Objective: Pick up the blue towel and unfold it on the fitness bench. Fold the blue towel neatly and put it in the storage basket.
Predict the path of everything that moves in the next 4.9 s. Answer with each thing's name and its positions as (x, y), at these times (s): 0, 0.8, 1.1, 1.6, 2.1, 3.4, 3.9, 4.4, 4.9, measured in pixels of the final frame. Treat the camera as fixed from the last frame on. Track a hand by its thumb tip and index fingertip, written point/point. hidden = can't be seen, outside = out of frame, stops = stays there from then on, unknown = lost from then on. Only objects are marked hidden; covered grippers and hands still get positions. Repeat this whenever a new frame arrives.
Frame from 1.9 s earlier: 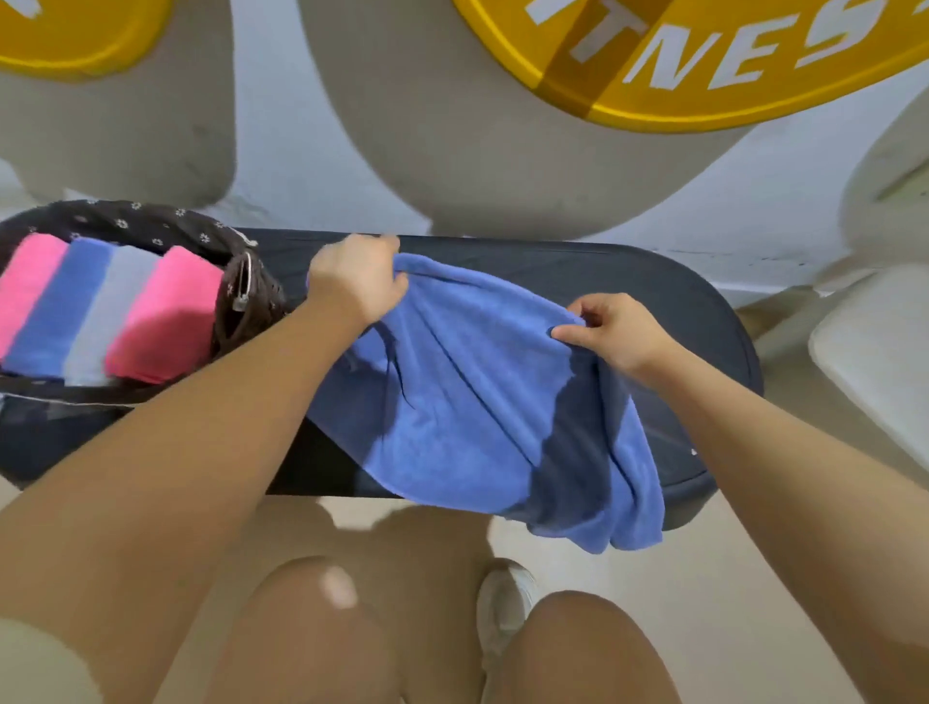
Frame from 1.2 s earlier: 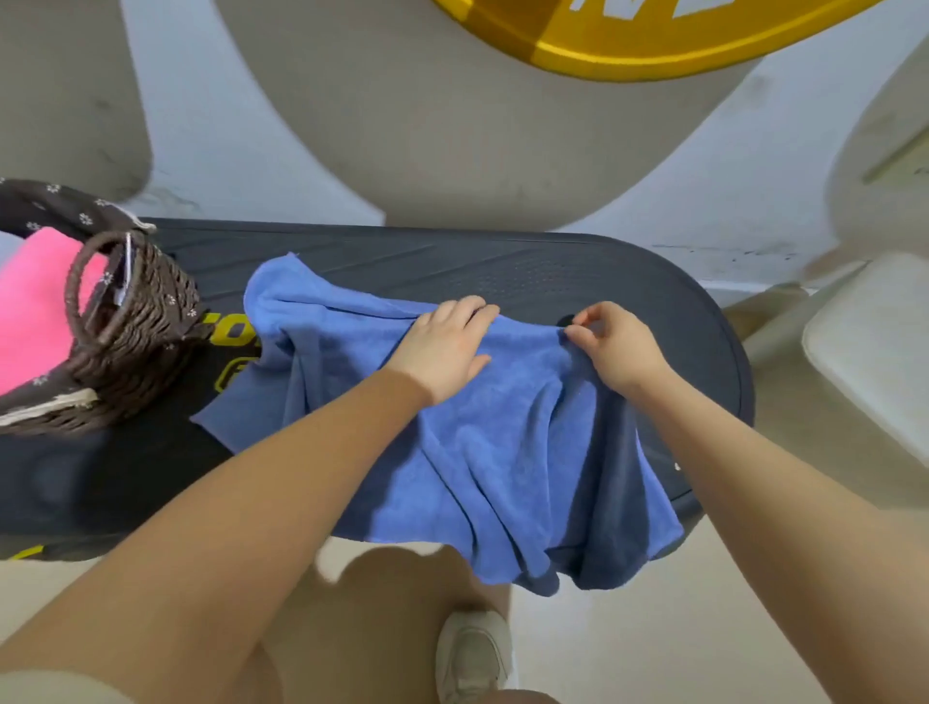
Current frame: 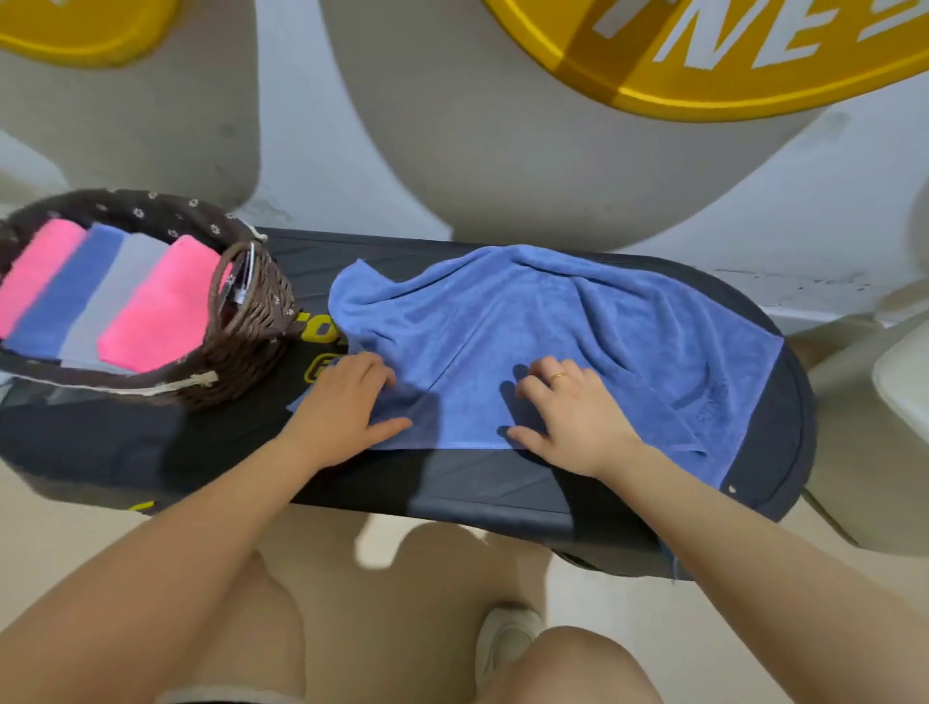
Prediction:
blue microfiber towel: (530, 348) (481, 363) (455, 407) (442, 411) (455, 373) (519, 383) (528, 377) (588, 394) (570, 393)
left hand: (409, 418)/(383, 395) (275, 431)/(251, 443) (240, 463)/(248, 444) (229, 459)/(243, 421) (437, 432)/(455, 417) (670, 481)/(679, 472) (709, 486)/(694, 486) (810, 508)/(811, 501) (768, 609)/(757, 546)
right hand: (511, 436)/(537, 414) (404, 457)/(416, 466) (329, 286)/(338, 285) (330, 270)/(327, 248) (549, 364)/(538, 339) (739, 347)/(759, 332) (743, 363)/(739, 346) (845, 307)/(848, 281) (792, 359)/(801, 375)

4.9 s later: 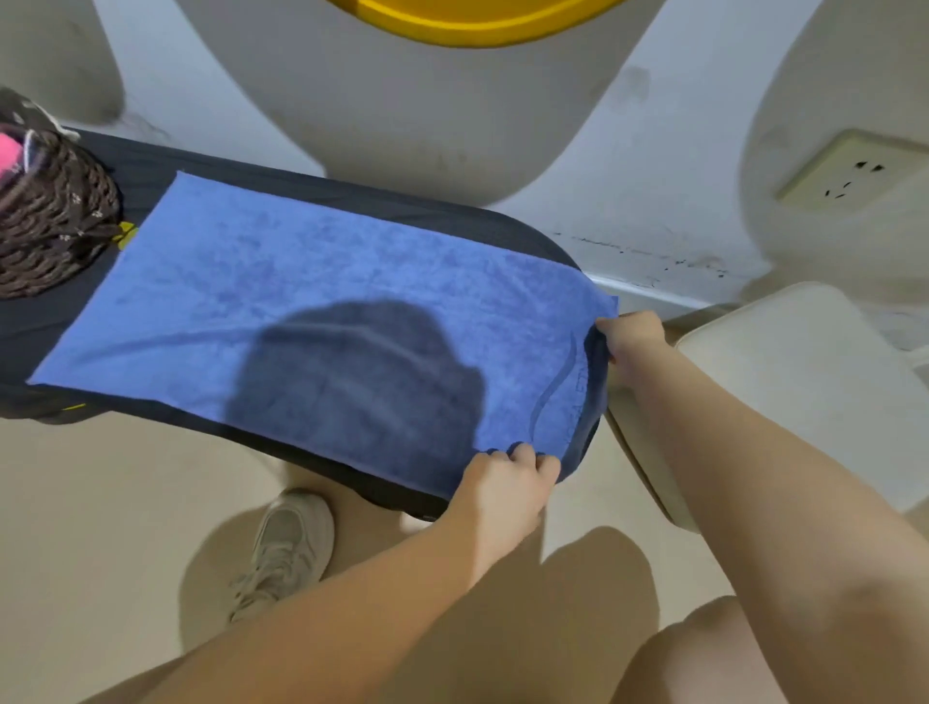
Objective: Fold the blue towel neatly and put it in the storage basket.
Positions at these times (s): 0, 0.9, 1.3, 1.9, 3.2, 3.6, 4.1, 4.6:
blue microfiber towel: (356, 327) (342, 336) (334, 333) (242, 338) (208, 326) (207, 327) (213, 314) (219, 311)
left hand: (500, 551)/(503, 492) (541, 343)/(502, 339) (489, 350)/(485, 365) (284, 465)/(285, 472) (63, 337)/(67, 353) (48, 330)/(59, 344) (66, 314)/(67, 318) (315, 359)/(325, 333)
right hand: (596, 325)/(598, 340) (502, 269)/(501, 288) (527, 246)/(528, 259) (324, 214)/(332, 224) (187, 171)/(179, 182) (183, 171)/(186, 183) (194, 165)/(217, 156) (372, 230)/(379, 232)

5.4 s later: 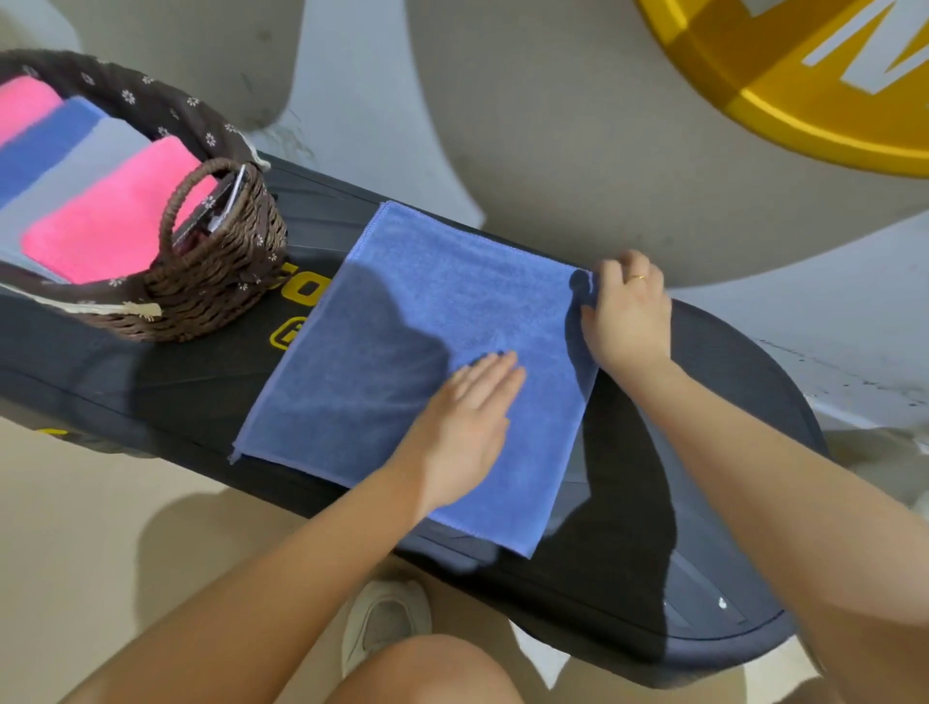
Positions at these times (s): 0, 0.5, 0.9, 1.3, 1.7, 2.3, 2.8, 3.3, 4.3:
blue microfiber towel: (431, 363) (451, 367) (473, 377) (464, 366) (463, 374) (459, 422) (464, 414) (461, 414) (483, 416)
left hand: (501, 415)/(512, 374) (444, 467)/(437, 437) (491, 549)/(441, 491) (377, 503)/(399, 475) (365, 473)/(380, 470) (307, 514)/(333, 445) (279, 444)/(257, 446) (269, 444)/(215, 455) (279, 413)/(278, 417)
right hand: (601, 306)/(607, 279) (500, 513)/(503, 474) (534, 551)/(547, 556) (553, 488)/(532, 484) (544, 533)/(518, 514) (519, 600)/(539, 620) (505, 445)/(501, 455) (491, 561)/(511, 551) (616, 490)/(606, 503)

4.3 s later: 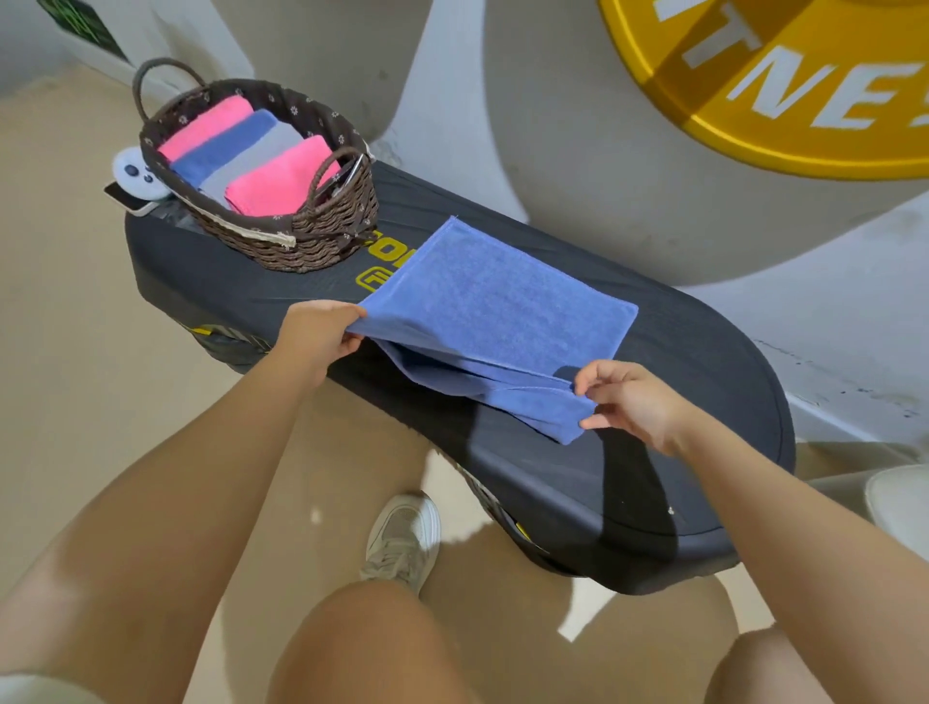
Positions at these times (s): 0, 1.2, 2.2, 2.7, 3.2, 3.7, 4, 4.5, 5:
blue microfiber towel: (496, 327) (511, 297) (525, 302) (512, 296) (508, 295) (480, 263) (477, 259) (479, 274) (479, 277)
left hand: (362, 310)/(362, 309) (435, 208)/(445, 226) (464, 218)/(458, 197) (487, 305)/(491, 248) (560, 318)/(569, 266) (548, 258)/(566, 264) (512, 260)/(515, 275) (459, 255)/(446, 235) (454, 261)/(416, 246)
right hand: (590, 399)/(576, 395) (617, 314)/(624, 314) (644, 296)/(658, 312) (544, 316)/(589, 295) (605, 334)/(634, 329) (545, 269)/(565, 249) (505, 274)/(521, 260) (478, 292)/(513, 250) (466, 297)/(513, 249)

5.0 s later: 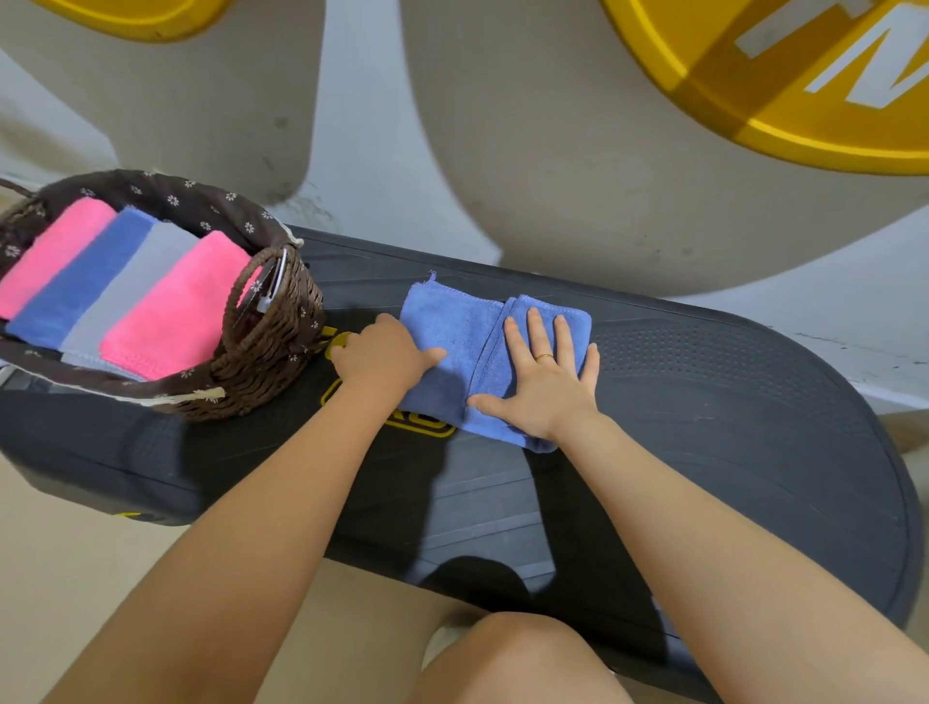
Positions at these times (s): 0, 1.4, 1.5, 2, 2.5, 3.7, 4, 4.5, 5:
blue microfiber towel: (476, 359) (540, 368) (540, 364) (527, 368) (529, 359) (170, 271) (40, 239) (76, 225) (132, 274)
left hand: (439, 346)/(384, 334) (550, 393)/(537, 347) (568, 411)/(531, 359) (556, 467)/(523, 384) (539, 434)/(532, 358) (93, 326)/(85, 264) outside/(31, 135) (20, 208)/outside (109, 289)/(17, 252)
right hand: (470, 393)/(508, 313) (551, 326)/(580, 309) (549, 327)/(590, 305) (516, 367)/(492, 326) (554, 335)/(578, 323) (171, 258)/(182, 231) (14, 218)/outside (33, 225)/(42, 163) (175, 276)/(146, 265)

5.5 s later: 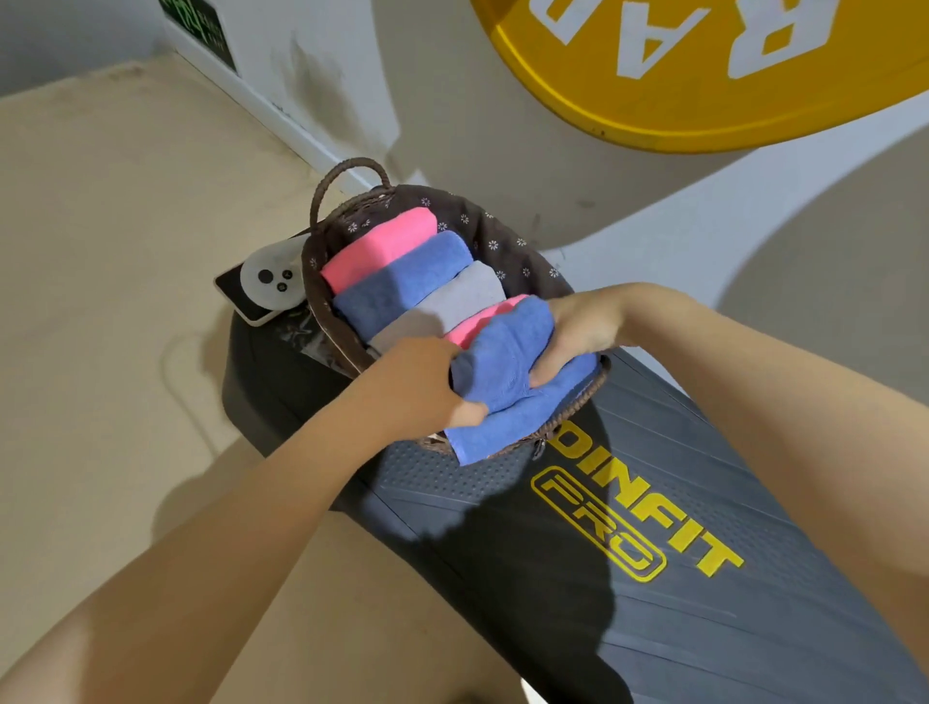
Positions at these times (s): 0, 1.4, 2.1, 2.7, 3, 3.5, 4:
blue microfiber towel: (511, 370) (505, 351) (498, 345) (493, 359) (489, 371) (468, 378) (475, 370)
left hand: (481, 403)/(447, 392) (461, 388)/(465, 311) (471, 346)/(472, 312) (470, 367)/(475, 309) (478, 358)/(469, 363) (446, 320)/(425, 323) (467, 359)/(423, 311)
right hand: (528, 398)/(507, 386) (535, 338)/(546, 270) (458, 419)/(462, 426) (531, 328)/(515, 279) (519, 317)/(485, 304) (494, 365)/(485, 320) (486, 351)/(469, 267)

